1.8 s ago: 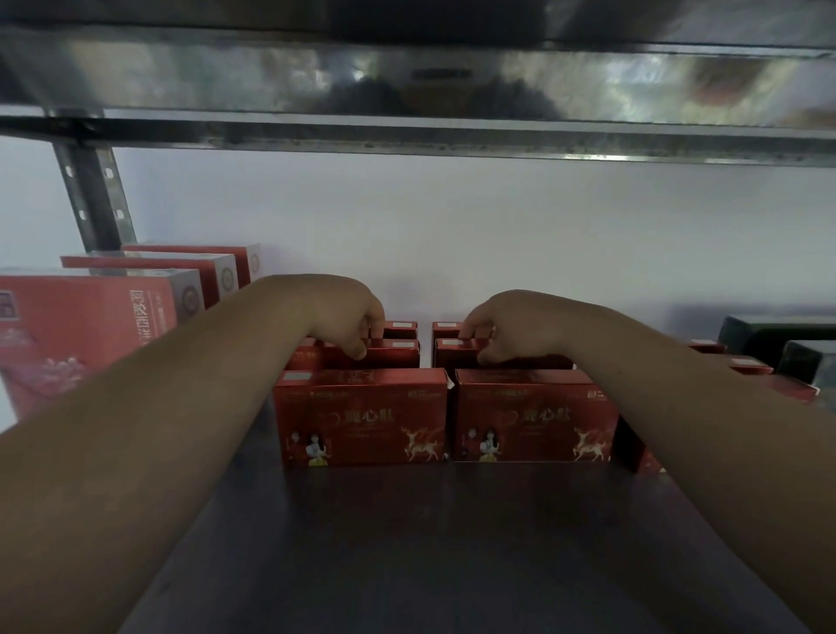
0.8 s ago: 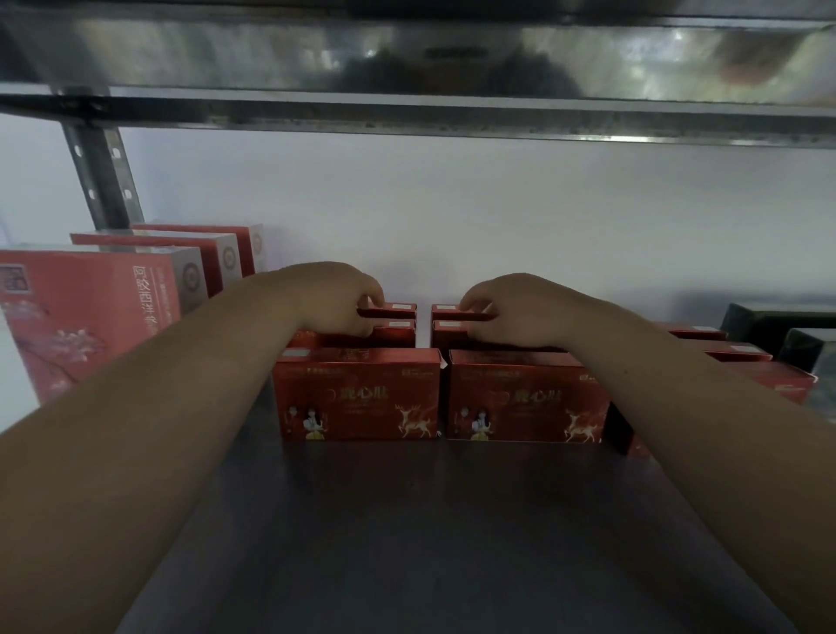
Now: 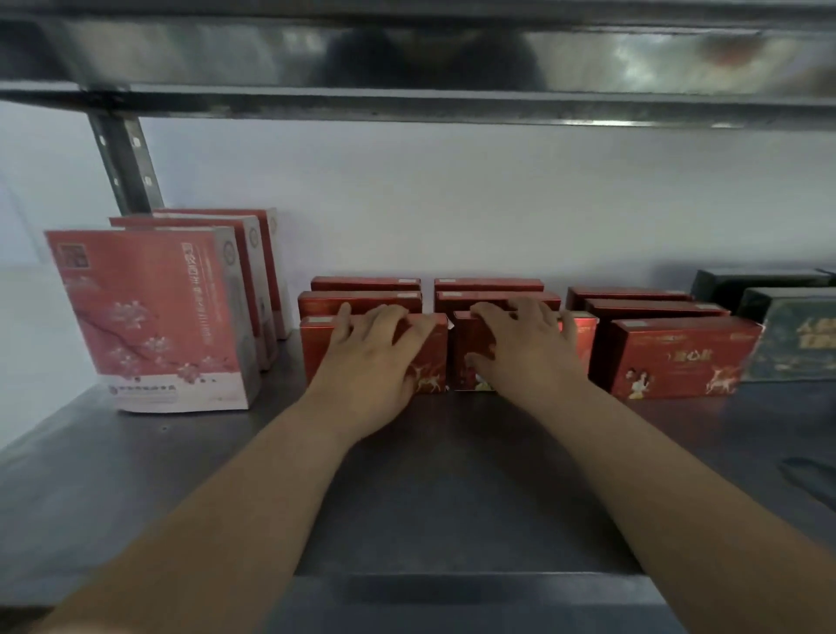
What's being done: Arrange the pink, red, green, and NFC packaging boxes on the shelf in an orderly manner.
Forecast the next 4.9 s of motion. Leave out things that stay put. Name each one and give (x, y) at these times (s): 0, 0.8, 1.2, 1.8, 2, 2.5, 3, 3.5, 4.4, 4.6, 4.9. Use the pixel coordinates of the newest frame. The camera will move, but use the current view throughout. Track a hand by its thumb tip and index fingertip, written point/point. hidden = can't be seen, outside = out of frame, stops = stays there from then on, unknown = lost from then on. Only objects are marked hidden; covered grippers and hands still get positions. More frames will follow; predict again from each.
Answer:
red box with deer print: (374, 353) (357, 350) stops
red box with deer print: (627, 294) (627, 294) (627, 294) (627, 294) (627, 294) (627, 294) (627, 294) (627, 294) (663, 295) (658, 293) (654, 291)
left hand: (411, 375)/(434, 308) (384, 360)/(400, 298) (384, 362)/(398, 300) (384, 363)/(398, 300) (385, 363)/(398, 301) (387, 365)/(397, 303) (388, 366)/(391, 302) (655, 430)/(657, 419) (664, 450)/(666, 426) stops
right hand: (468, 351)/(478, 299) (465, 368)/(479, 306) (468, 365)/(483, 304) (467, 362)/(483, 301) (466, 362)/(482, 301) (467, 364)/(483, 301) (477, 356)/(485, 297) (644, 287)/(631, 272) (623, 300)/(608, 290) (614, 296)/(600, 285) (608, 292)/(593, 283)

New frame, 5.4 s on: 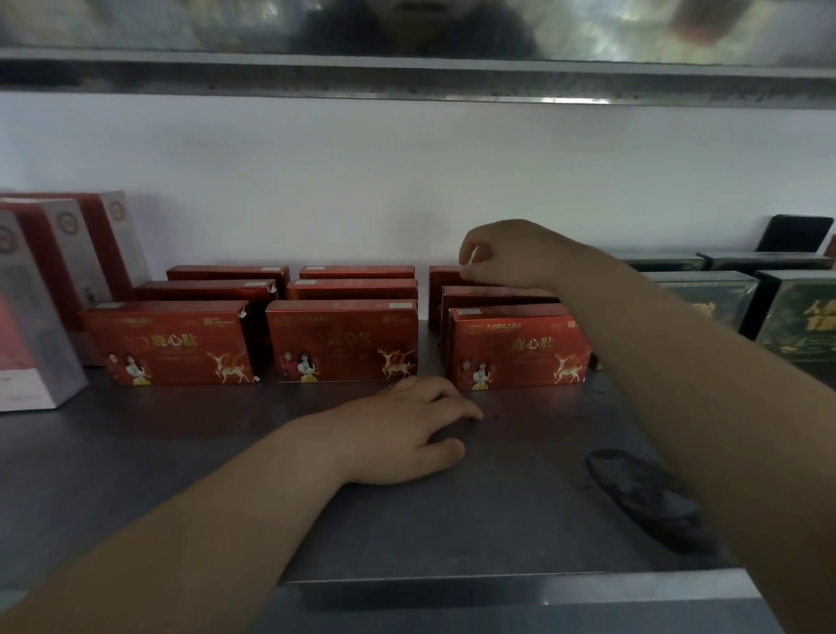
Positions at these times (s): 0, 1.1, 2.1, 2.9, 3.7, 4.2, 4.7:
left hand: (466, 447)/(487, 413) (438, 464)/(457, 409) (439, 464)/(458, 412) (439, 465)/(458, 414) (452, 473)/(459, 416) (625, 493)/(619, 447) (778, 395)/(769, 377)
right hand: (464, 268)/(462, 263) (487, 300)/(474, 281) (491, 354)/(479, 307) (474, 344)/(468, 298) (495, 445)/(477, 416) (695, 463)/(669, 431) (834, 378)/(795, 358)

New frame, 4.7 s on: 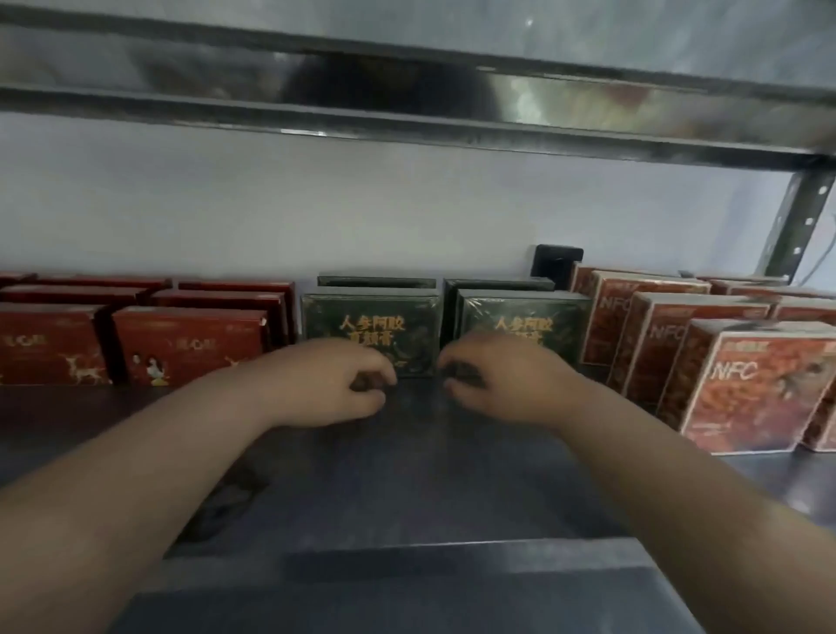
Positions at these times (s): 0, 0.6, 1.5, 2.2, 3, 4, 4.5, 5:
left hand: (385, 399)/(399, 383) (381, 261)/(387, 250) (369, 288)/(379, 275) (368, 287)/(381, 275) (393, 252)/(394, 237) (391, 341)/(392, 280) (387, 339)/(390, 284) (384, 334)/(389, 285)
right hand: (448, 385)/(439, 367) (494, 278)/(479, 260) (487, 290)/(476, 278) (490, 288)/(479, 279) (474, 263)/(475, 253) (473, 322)/(481, 280) (489, 309)/(481, 287) (478, 317)/(481, 284)

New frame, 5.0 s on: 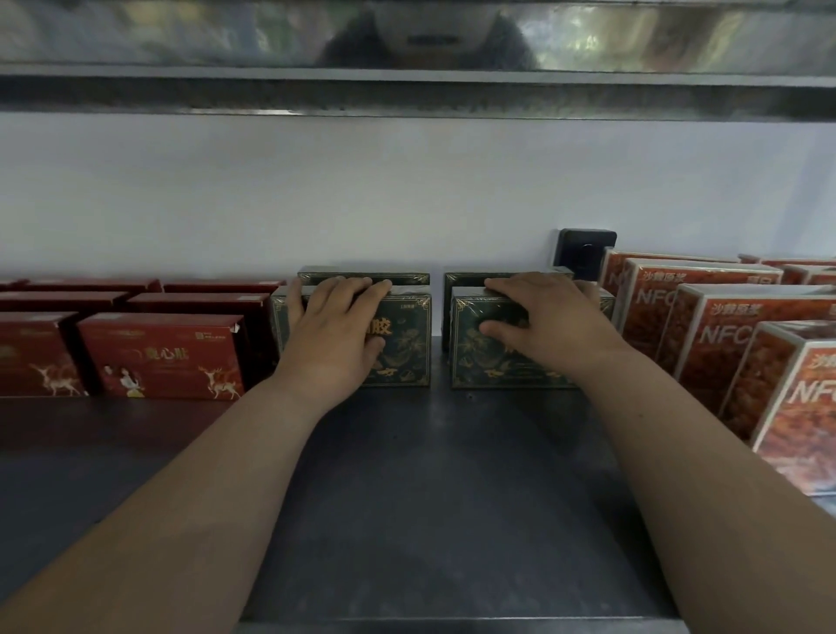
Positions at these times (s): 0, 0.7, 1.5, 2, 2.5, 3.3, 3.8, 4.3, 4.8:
orange NFC juice box: (666, 255) (666, 255) (666, 255) (666, 255) (666, 255) (659, 263) (646, 262) (645, 262) (664, 260)
orange NFC juice box: (792, 260) (792, 260) (792, 260) (792, 260) (792, 260) (830, 261) outside outside outside
left hand: (377, 337)/(381, 280) (382, 333)/(386, 274) (396, 329)/(390, 281) (521, 262)/(512, 233) (656, 243)/(635, 234) (645, 258)/(655, 257) (640, 260)/(640, 259) (644, 260)/(643, 260) (698, 231)/(687, 233)
right hand: (485, 315)/(489, 276) (482, 318)/(488, 276) (484, 325)/(493, 281) (643, 254)/(625, 229) (817, 247)/(792, 238) (812, 270)/(773, 261) unknown

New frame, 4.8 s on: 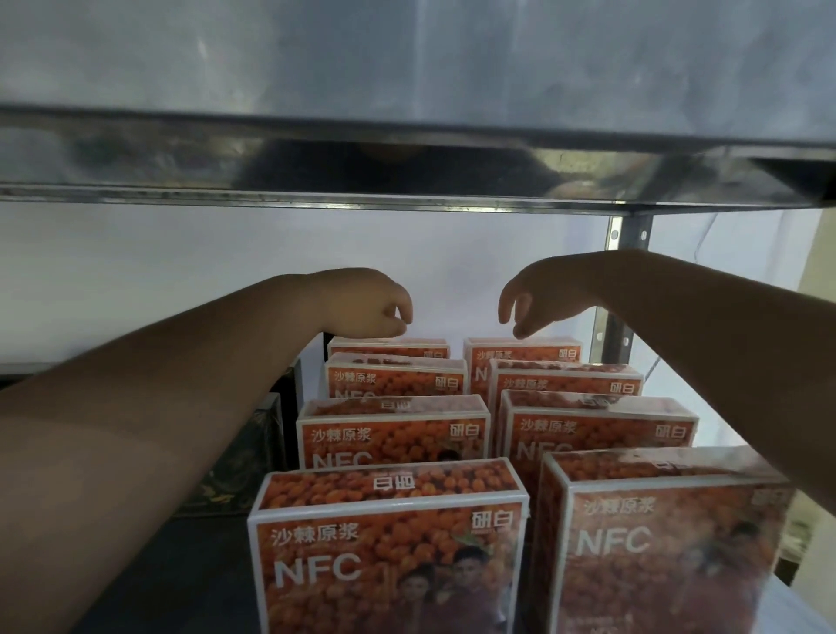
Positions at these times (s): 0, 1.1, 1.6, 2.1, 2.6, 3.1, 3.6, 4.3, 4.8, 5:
orange NFC juice box: (393, 435) (393, 435) (393, 435) (393, 435) (390, 426) (389, 420) stops
orange NFC juice box: (566, 379) hidden hidden (587, 410) stops
orange NFC juice box: (597, 425) (597, 425) (597, 425) (597, 425) (598, 421) (579, 409) (579, 409) (588, 412) stops
left hand: (406, 323)/(410, 321) (404, 377)/(405, 359) (403, 375)/(404, 357) (425, 348)/(428, 328) (413, 442)/(417, 407) (406, 434)/(403, 401) (403, 429)/(400, 401) (489, 408)/(471, 358) (440, 563)/(469, 436) (381, 598)/(271, 430)

